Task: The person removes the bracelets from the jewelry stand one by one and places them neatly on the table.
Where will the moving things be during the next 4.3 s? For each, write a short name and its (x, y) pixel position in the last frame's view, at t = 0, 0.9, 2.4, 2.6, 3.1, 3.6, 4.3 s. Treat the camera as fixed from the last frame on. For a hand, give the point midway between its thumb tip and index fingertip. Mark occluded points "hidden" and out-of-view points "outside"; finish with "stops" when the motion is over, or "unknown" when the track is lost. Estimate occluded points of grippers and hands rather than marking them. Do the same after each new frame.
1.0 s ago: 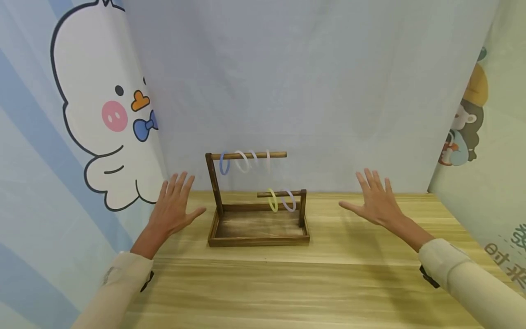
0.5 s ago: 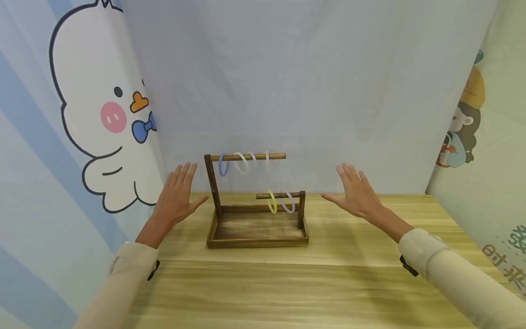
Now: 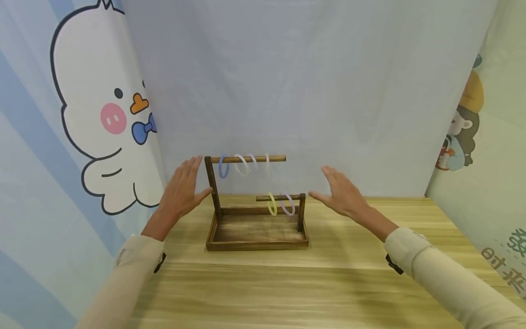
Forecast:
pale pink translucent bangle: (267, 165) (267, 165) (267, 165) (267, 165) (268, 165) (272, 165) (278, 166)
right hand: (310, 179) (284, 173) (262, 170) (262, 170) (264, 168) (270, 164) (278, 165)

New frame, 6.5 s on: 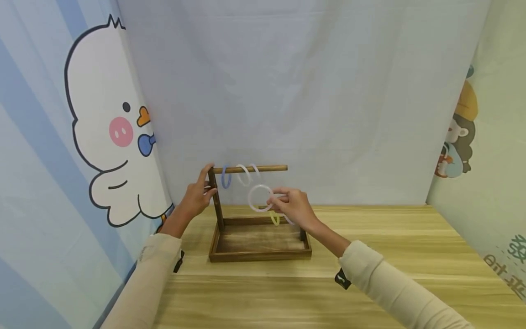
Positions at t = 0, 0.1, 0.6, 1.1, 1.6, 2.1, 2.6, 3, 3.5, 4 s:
pale pink translucent bangle: (261, 198) (256, 202) (241, 225) (230, 249) (224, 266) (222, 270) (221, 273) stops
right hand: (266, 193) (262, 197) (246, 218) (236, 238) (230, 256) (231, 258) (231, 261) (232, 261) (236, 247) (245, 213)

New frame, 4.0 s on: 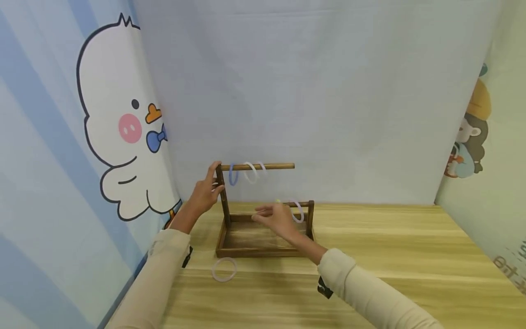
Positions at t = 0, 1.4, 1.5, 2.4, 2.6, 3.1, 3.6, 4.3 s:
pale lavender translucent bangle: (261, 173) (261, 173) (261, 173) (264, 174) (265, 174) (272, 174) (275, 175) (282, 174)
right hand: (251, 211) (259, 178) (258, 178) (264, 174) (265, 174) (272, 174) (275, 174) (282, 174)

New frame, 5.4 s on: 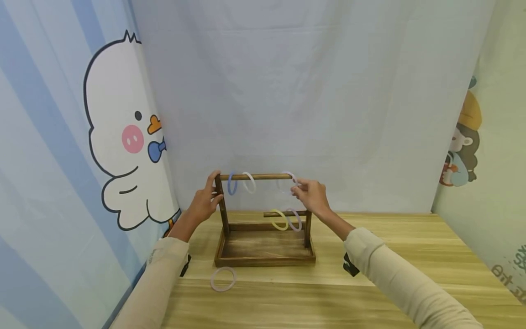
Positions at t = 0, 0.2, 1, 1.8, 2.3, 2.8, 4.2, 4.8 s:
pale lavender translucent bangle: (287, 183) (288, 182) (292, 182) (295, 190) (291, 193) (286, 194) (273, 197) (266, 199)
right hand: (289, 181) (290, 182) (294, 182) (296, 188) (293, 190) (288, 190) (276, 193) (269, 195)

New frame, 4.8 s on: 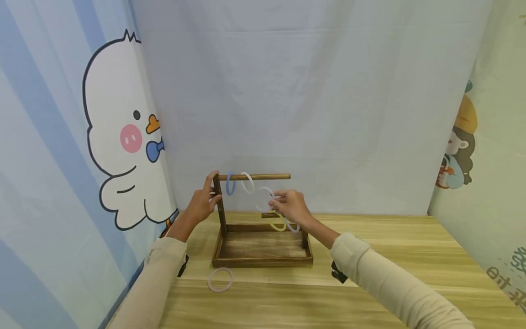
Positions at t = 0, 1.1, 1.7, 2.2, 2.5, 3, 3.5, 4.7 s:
pale lavender translucent bangle: (265, 199) (256, 208) (251, 218) (251, 225) (251, 231) (248, 240) (249, 247) (248, 266)
right hand: (268, 196) (259, 205) (256, 214) (256, 220) (255, 227) (253, 234) (253, 239) (253, 256)

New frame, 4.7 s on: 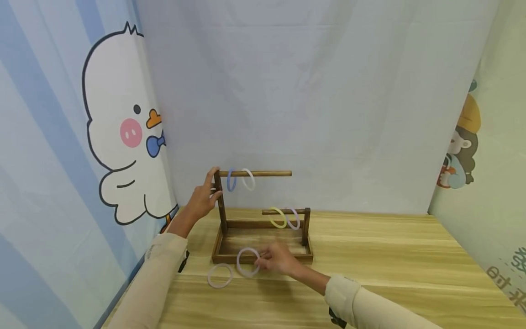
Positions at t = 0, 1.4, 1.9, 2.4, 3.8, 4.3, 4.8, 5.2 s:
pale lavender translucent bangle: (248, 262) (247, 275) stops
right hand: (253, 253) (255, 264) (254, 266) (255, 265) (255, 238) (253, 233) (252, 223) (252, 217)

